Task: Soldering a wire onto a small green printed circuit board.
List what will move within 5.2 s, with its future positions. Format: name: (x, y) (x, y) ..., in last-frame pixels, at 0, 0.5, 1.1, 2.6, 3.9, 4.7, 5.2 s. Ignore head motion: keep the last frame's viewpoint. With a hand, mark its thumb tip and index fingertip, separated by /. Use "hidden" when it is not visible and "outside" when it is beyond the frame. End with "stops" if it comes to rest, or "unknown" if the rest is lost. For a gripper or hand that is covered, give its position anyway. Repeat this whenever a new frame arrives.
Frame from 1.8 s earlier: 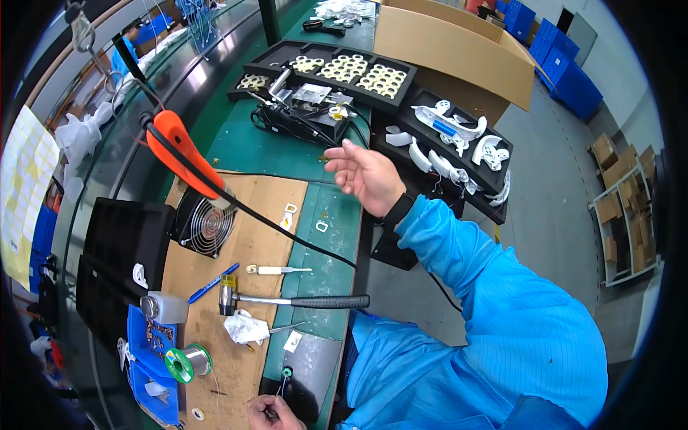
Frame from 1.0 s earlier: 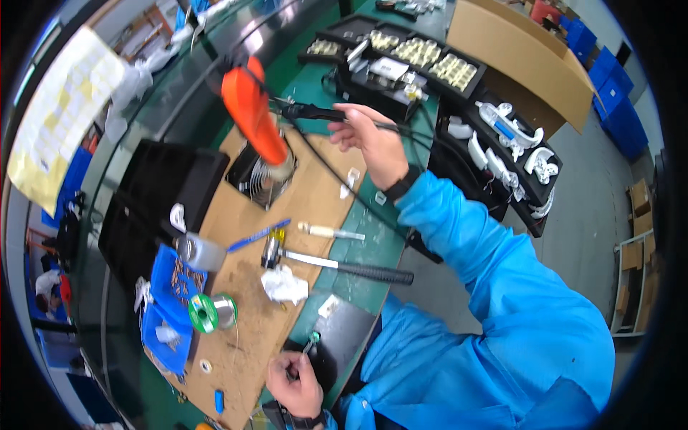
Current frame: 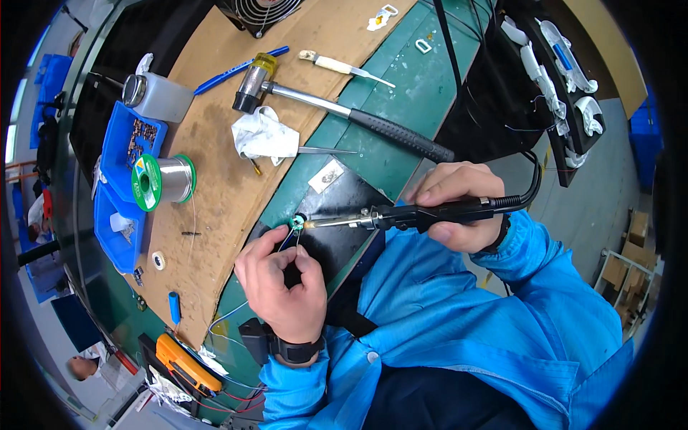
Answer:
black soldering iron: (414, 217) (407, 223) stops
right hand: (428, 236)/(422, 203) (417, 241)/(415, 209) (420, 248)/(417, 213) stops

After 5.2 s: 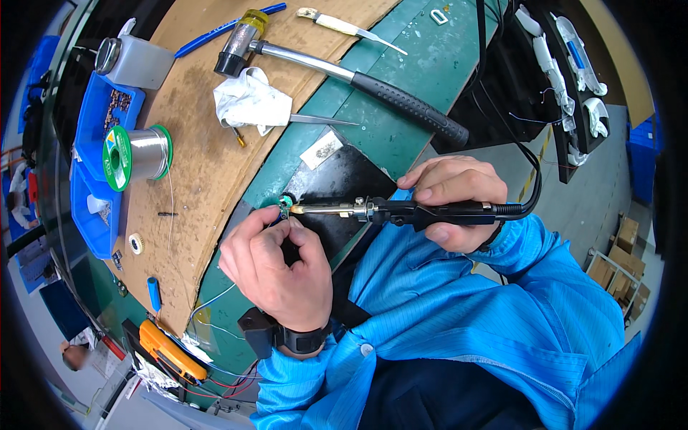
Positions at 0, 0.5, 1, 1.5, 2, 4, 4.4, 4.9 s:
black soldering iron: (409, 212) (411, 214) (414, 210) (411, 210) (420, 201) stops
right hand: (424, 236)/(422, 199) (425, 236)/(424, 199) (431, 234)/(427, 196) (424, 232)/(420, 195) (441, 224)/(436, 186) (426, 229)/(424, 194) (427, 228)/(424, 191) (428, 226)/(426, 188)

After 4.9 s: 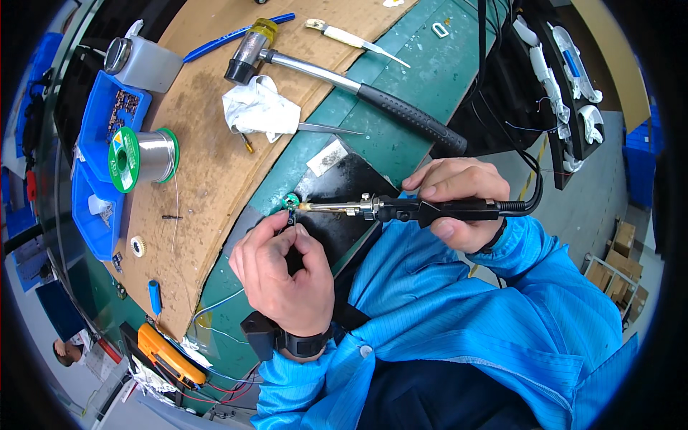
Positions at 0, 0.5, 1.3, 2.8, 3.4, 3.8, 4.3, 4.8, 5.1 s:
black soldering iron: (416, 210) (420, 206) hidden (418, 197) (408, 201) (409, 202) (412, 200) (412, 199) (415, 195)
left hand: (295, 233)/(291, 236) (295, 233)/(292, 238) (275, 241)/(264, 244) (293, 231)/(289, 230) stops

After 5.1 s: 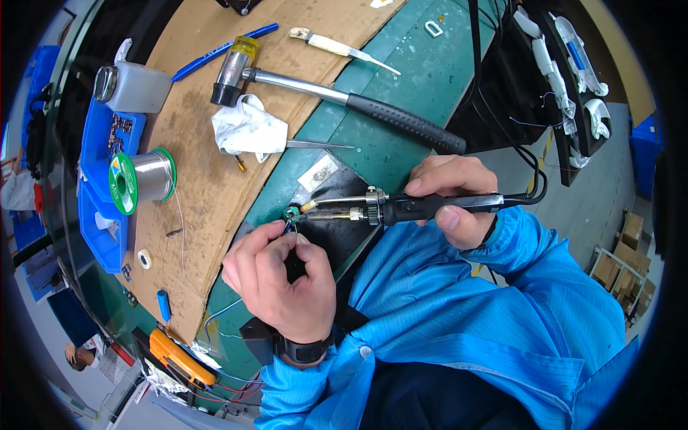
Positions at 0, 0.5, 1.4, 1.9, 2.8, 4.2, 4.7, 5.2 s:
thin white wire: (296, 228) (296, 224) (263, 249) (292, 228) (295, 227) hidden (294, 225) (295, 225)
left hand: (292, 244)/(290, 242) (292, 239)/(290, 236) (263, 258)/(253, 257) (287, 239)/(282, 242) (290, 241)/(284, 243) unknown
right hand: (439, 219)/(413, 185) (433, 226)/(406, 193) (431, 229)/(404, 195) (435, 230)/(406, 193) (437, 230)/(411, 193) (434, 231)/(409, 194) (434, 235)/(410, 196) (434, 237)/(410, 198)

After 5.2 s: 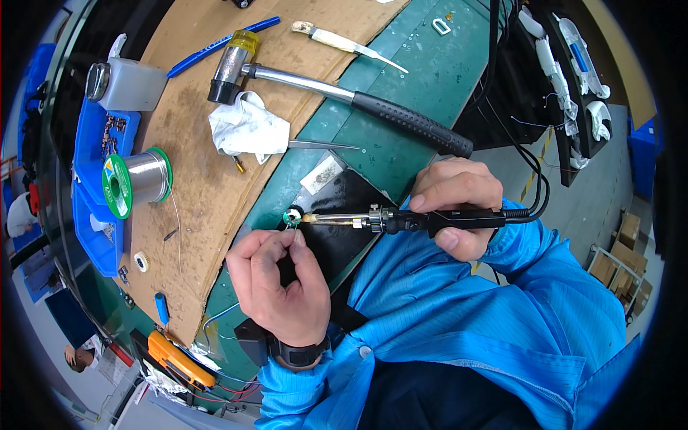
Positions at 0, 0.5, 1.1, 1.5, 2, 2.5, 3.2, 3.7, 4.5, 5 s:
black soldering iron: (413, 221) (413, 222) (413, 223) (414, 223) (416, 220) (413, 222) (422, 212) (606, 91) hidden outside
thin white wire: (296, 228) (296, 228) (296, 229) (294, 236) (277, 249) (293, 238) (292, 238) hidden hidden hidden
left hand: (292, 240)/(286, 239) (294, 238)/(288, 234) (295, 237)/(287, 233) (289, 245)/(281, 244) (278, 258)/(265, 259) (284, 257)/(281, 257) (286, 256)/(280, 254) (277, 262)/(270, 263) (265, 267)/(262, 265) (265, 256)/(257, 253)
right hand: (440, 242)/(416, 202) (441, 244)/(415, 204) (441, 245)/(415, 205) (442, 246)/(417, 206) (448, 243)/(418, 203) (442, 247)/(414, 207) (458, 235)/(428, 196) (649, 132)/(628, 84) unknown

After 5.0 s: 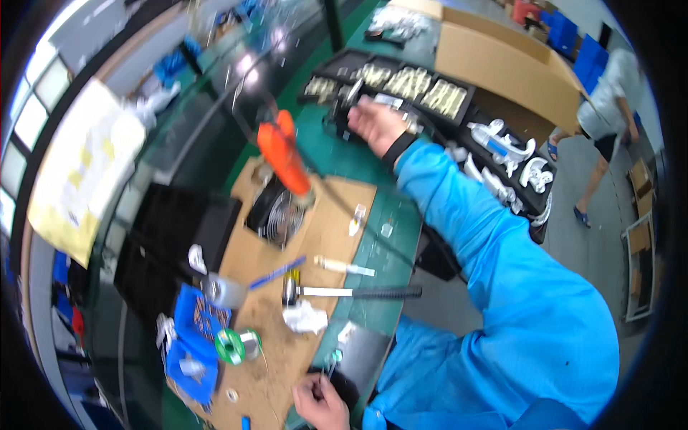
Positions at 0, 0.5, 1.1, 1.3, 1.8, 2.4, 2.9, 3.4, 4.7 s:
small round green circuit board with wires: (337, 355) (338, 353) (230, 410) outside (349, 382) stops
small flat silver blade: (347, 332) (347, 332) (347, 332) (347, 332) (341, 341) (356, 375) (352, 379) hidden hidden
left hand: (324, 377)/(319, 378) (337, 358)/(330, 350) (232, 412)/(223, 403) outside (349, 387)/(342, 376) stops
right hand: (365, 95)/(357, 100) (395, 92)/(372, 112) (447, 171)/(427, 181) (378, 339)/(371, 330) (355, 338)/(349, 334) (365, 374)/(356, 371) (362, 376)/(351, 374) stops

